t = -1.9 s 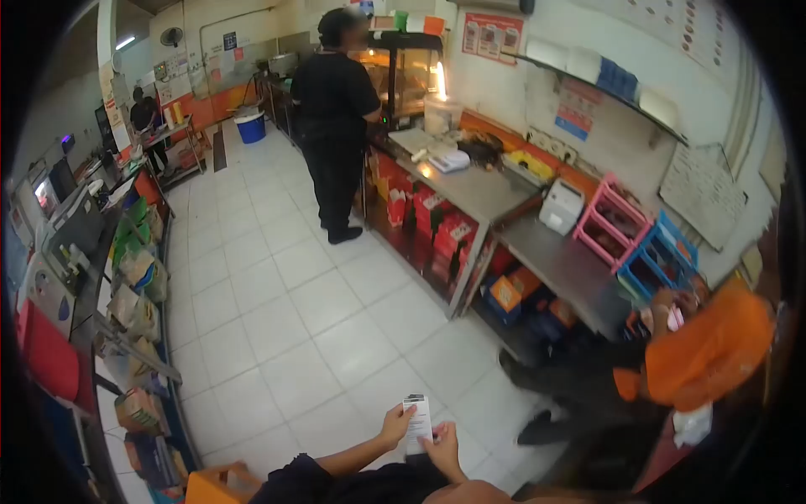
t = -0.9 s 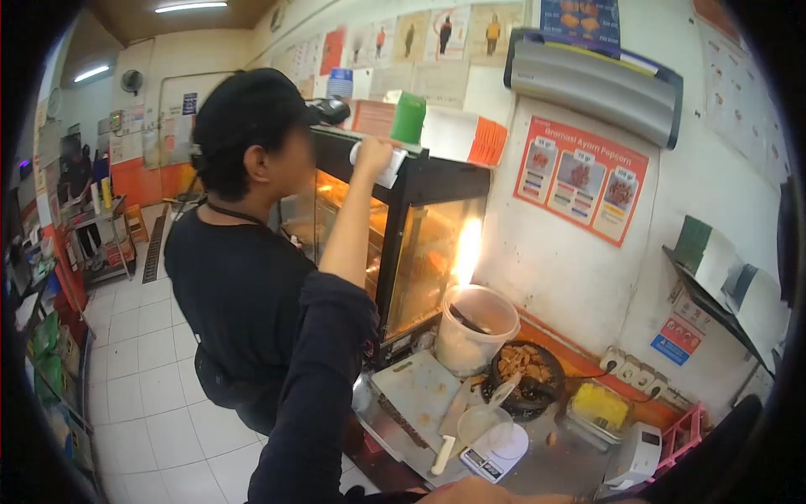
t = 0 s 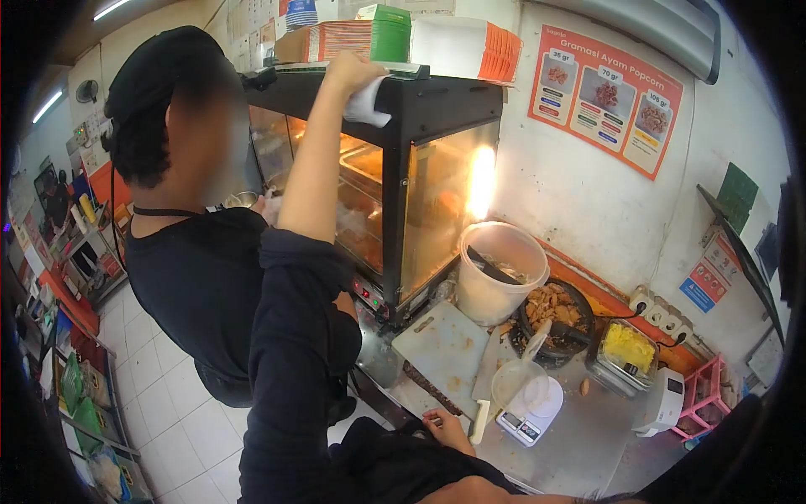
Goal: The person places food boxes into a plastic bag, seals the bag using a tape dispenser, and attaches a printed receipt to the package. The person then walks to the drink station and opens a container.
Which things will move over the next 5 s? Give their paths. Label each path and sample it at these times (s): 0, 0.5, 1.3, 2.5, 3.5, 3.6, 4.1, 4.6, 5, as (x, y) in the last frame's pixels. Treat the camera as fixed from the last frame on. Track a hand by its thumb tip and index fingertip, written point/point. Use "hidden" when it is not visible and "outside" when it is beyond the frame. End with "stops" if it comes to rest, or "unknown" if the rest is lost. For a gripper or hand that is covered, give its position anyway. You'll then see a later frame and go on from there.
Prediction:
white printed receipt: (366, 105) (400, 97) hidden hidden hidden hidden hidden hidden hidden
right hand: (425, 420)/(427, 415) (421, 431)/(423, 426) outside unknown

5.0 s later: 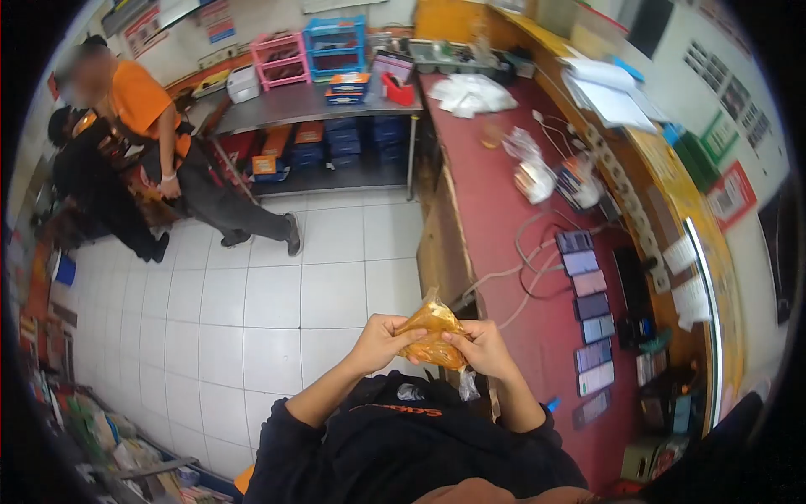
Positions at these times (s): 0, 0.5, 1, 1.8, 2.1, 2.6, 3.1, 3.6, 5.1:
plastic pouch of orange-brown food: (433, 335) outside (356, 17) (312, 19) (327, 30) (356, 15) hidden hidden hidden
clear plastic carrier bag: hidden hidden hidden (375, 90) (375, 90) (375, 90) (375, 90) (375, 90) (337, 41)
left hand: (424, 328)/(429, 331) (375, 174)/(375, 169) (354, 40)/(357, 36) (317, 22)/(317, 19) (318, 20)/(320, 25) (329, 24)/(330, 32) (348, 36)/(347, 41) (351, 73)/(346, 62) (335, 37)/(335, 34)
right hand: (444, 334)/(443, 338) (411, 163)/(413, 163) (382, 28)/(377, 31) (316, 25)/(310, 23) (328, 25)/(321, 22) (359, 37)/(357, 36) (438, 159)/(436, 161) (381, 98)/(383, 102) (342, 34)/(343, 36)

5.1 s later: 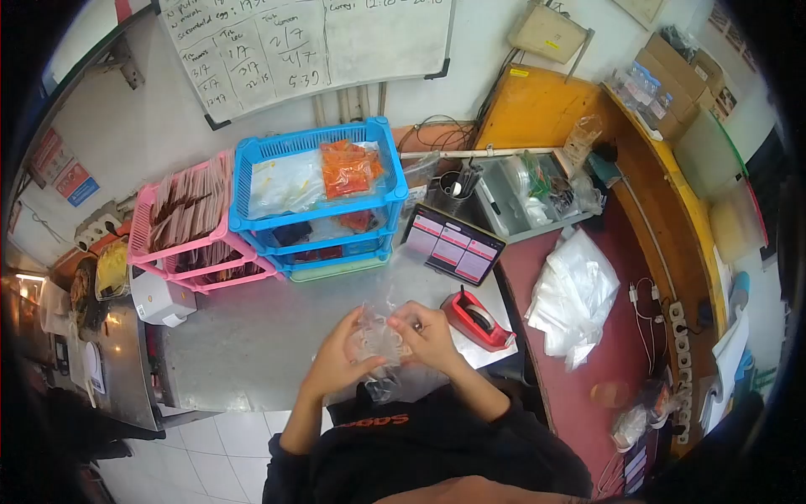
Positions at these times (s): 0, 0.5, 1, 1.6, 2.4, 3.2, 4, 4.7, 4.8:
clear plastic carrier bag: (379, 343) (408, 376) (400, 392) (393, 381) (375, 377) (396, 380) (392, 379) (395, 374) (399, 349)
left hand: (376, 343)/(363, 311) (386, 352)/(388, 361) (373, 357)/(377, 377) (379, 373)/(382, 380) (370, 358)/(363, 363) (408, 394)/(385, 392) (413, 390)/(403, 391) (377, 359)/(369, 366) (361, 352)/(352, 359)
right hand: (392, 321)/(396, 323) (377, 344)/(382, 330) (386, 358)/(382, 353) (407, 328)/(427, 337) (399, 339)/(414, 345) (405, 392)/(413, 389) (411, 381)/(424, 371) (430, 385)/(442, 382) (448, 372)/(454, 368)

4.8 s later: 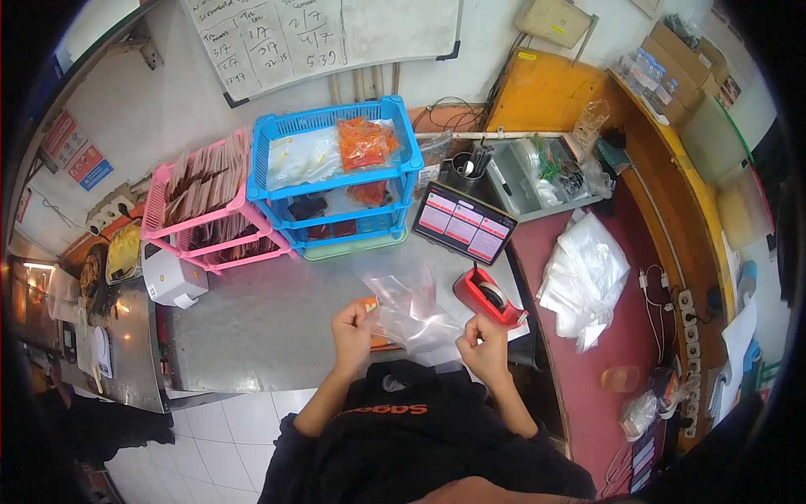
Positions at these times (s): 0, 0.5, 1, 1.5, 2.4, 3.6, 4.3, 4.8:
clear plastic carrier bag: (413, 318) (400, 327) (423, 296) (481, 287) (554, 268) (563, 259) (566, 252) (554, 254)
left hand: (375, 319)/(366, 327) (362, 300)/(347, 310) (368, 287)/(361, 294) (432, 274)/(437, 288) (517, 253)/(511, 263) (529, 252)/(526, 261) (556, 250)/(563, 233) (523, 253)/(522, 244)
right hand: (463, 339)/(468, 335) (446, 344)/(440, 350) (477, 289)/(490, 293) (525, 297)/(518, 293) (586, 271)/(589, 265) (594, 261)/(596, 254) (574, 245)/(572, 232) (577, 257)/(581, 250)

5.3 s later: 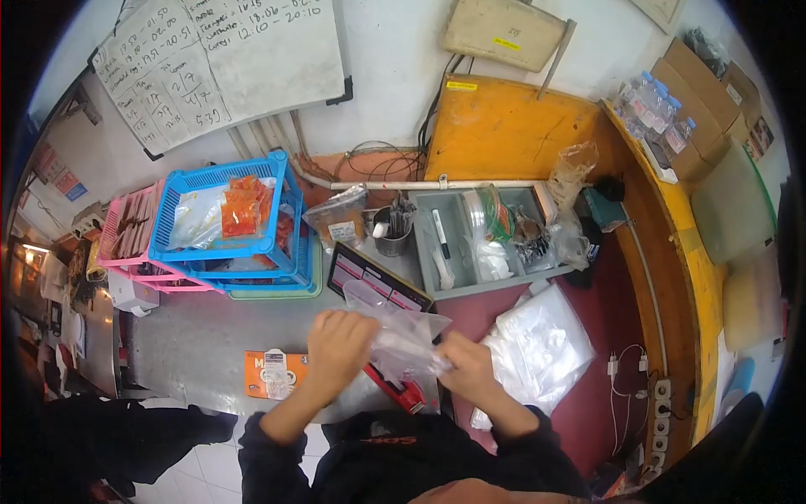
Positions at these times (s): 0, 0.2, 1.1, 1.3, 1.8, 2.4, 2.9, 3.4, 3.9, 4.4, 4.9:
clear plastic carrier bag: (401, 340) (378, 319) (347, 330) (349, 329) (341, 329) (345, 328) (341, 329) (338, 330) (334, 330) (327, 335) (324, 334)
left hand: (361, 323)/(356, 318) (309, 303)/(301, 304) (305, 324)/(287, 324) (306, 324)/(290, 323) (296, 317)/(285, 319) (299, 320)/(292, 317) (298, 324)/(296, 318) (302, 330)/(295, 322) (309, 334)/(296, 344) (301, 350)/(287, 358) (293, 342)/(282, 353)
right hand: (433, 361)/(442, 359) (466, 321)/(478, 309) (490, 266)/(501, 260) (492, 260)/(499, 260) (489, 264)/(492, 259) (494, 257)/(497, 257) (528, 227)/(531, 229) (489, 257)/(492, 254) (512, 253)/(517, 242) (488, 260)/(490, 257) (504, 256)/(510, 246)

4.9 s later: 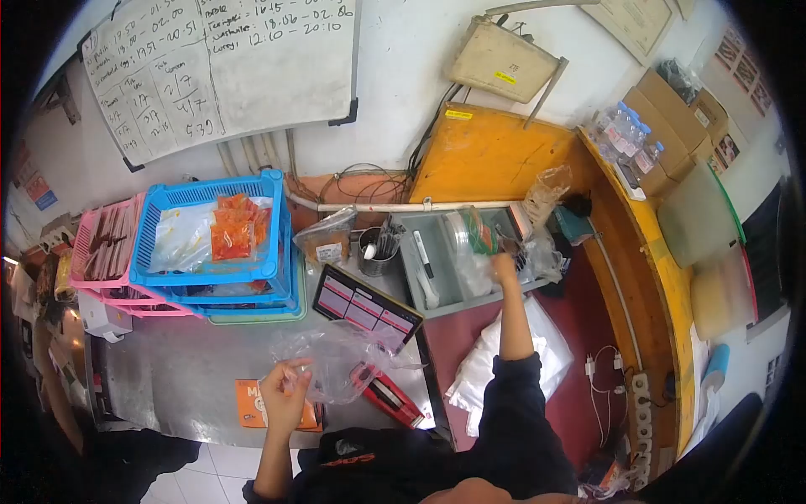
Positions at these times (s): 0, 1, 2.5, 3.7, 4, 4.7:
clear plastic carrier bag: (338, 360) (226, 362) (159, 399) (166, 424) (157, 424) (180, 425)
orange food box: hidden hidden (240, 402) (201, 418) (166, 424) (207, 410)
small clear plastic bag: (476, 271) (358, 322) hidden hidden hidden hidden
left hand: (307, 371)/(295, 383) (210, 380)/(208, 386) (131, 389)/(135, 395) (126, 415)/(129, 417) (139, 431)/(140, 428) (128, 430)/(122, 422)
right hand: (485, 273)/(490, 263) (327, 338)/(336, 324) (255, 426)/(233, 380) (184, 439)/(168, 416) (176, 440)/(162, 419) (198, 423)/(187, 414)

